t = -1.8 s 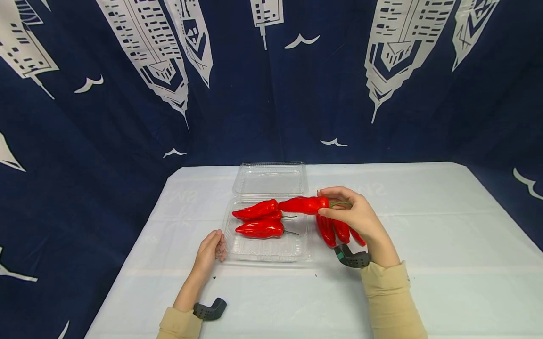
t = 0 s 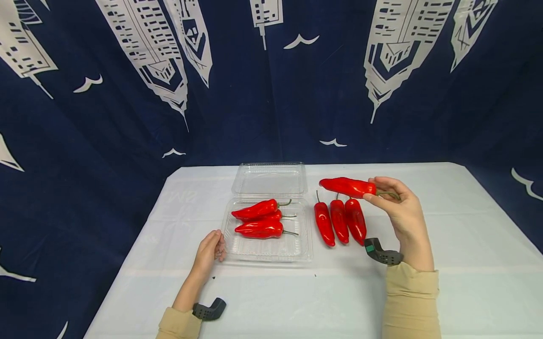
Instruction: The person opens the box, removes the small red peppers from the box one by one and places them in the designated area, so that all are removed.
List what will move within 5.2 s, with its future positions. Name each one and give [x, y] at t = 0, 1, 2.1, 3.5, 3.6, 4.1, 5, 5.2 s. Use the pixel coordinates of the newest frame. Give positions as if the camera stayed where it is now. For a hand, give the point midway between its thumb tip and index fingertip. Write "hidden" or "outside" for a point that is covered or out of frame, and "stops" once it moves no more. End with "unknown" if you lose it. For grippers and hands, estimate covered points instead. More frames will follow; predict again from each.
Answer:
red pepper: [349, 187] [370, 191] [387, 203] [382, 208] [381, 208] [371, 203] stops
right hand: [375, 186] [392, 183] [403, 185] [397, 190] [397, 190] [385, 196] [384, 199] [383, 199]

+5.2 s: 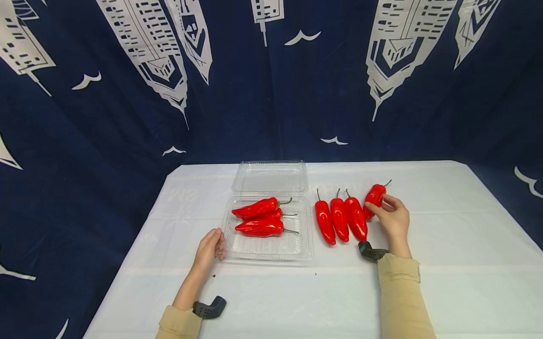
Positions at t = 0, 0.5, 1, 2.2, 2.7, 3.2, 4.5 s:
red pepper: [373, 201] [371, 198] [372, 201] [374, 210] [373, 212] [373, 215] [374, 217]
right hand: [384, 198] [386, 204] [388, 208] [387, 212] [385, 214] [384, 218] [385, 219]

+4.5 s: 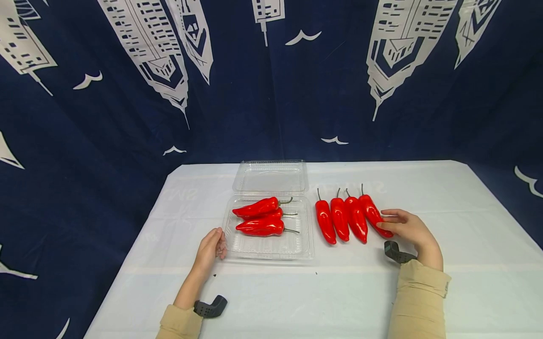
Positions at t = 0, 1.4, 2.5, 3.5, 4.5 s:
right hand: [385, 219] [383, 200] [345, 188] [314, 197] [289, 212]

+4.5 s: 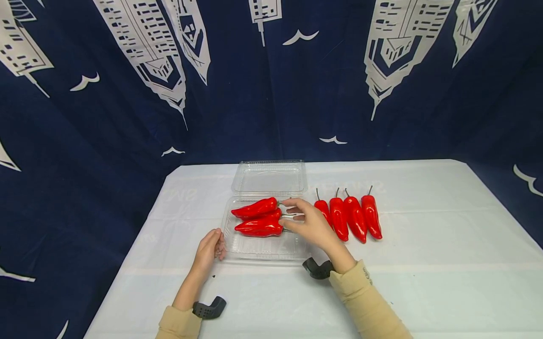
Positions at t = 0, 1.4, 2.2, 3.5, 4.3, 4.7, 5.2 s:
right hand: [288, 213] [277, 226] [275, 229] [273, 234] [273, 237] [273, 235] [275, 230]

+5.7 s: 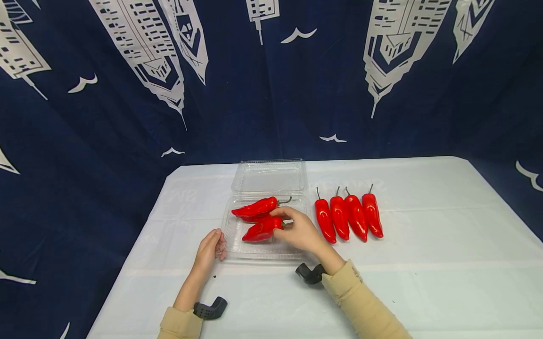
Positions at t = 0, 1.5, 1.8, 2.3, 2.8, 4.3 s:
red pepper: [263, 229] [292, 204] [307, 197] [328, 195] [343, 194] [394, 199]
right hand: [278, 223] [312, 194] [327, 187] [344, 180] [359, 176] [405, 177]

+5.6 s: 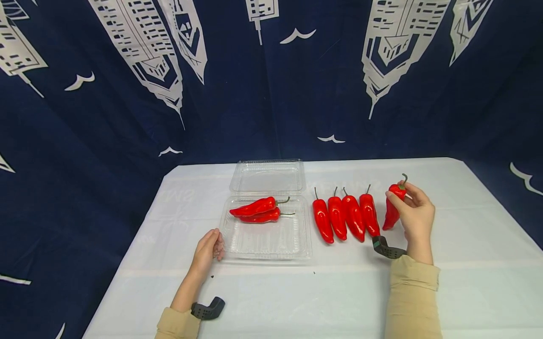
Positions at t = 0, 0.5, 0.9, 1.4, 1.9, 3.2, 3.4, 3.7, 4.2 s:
red pepper: [393, 206] [391, 212] [389, 213] [388, 213] stops
right hand: [405, 187] [400, 191] [397, 193] [397, 194] [396, 194] [394, 195] [394, 196] [396, 195] [402, 189]

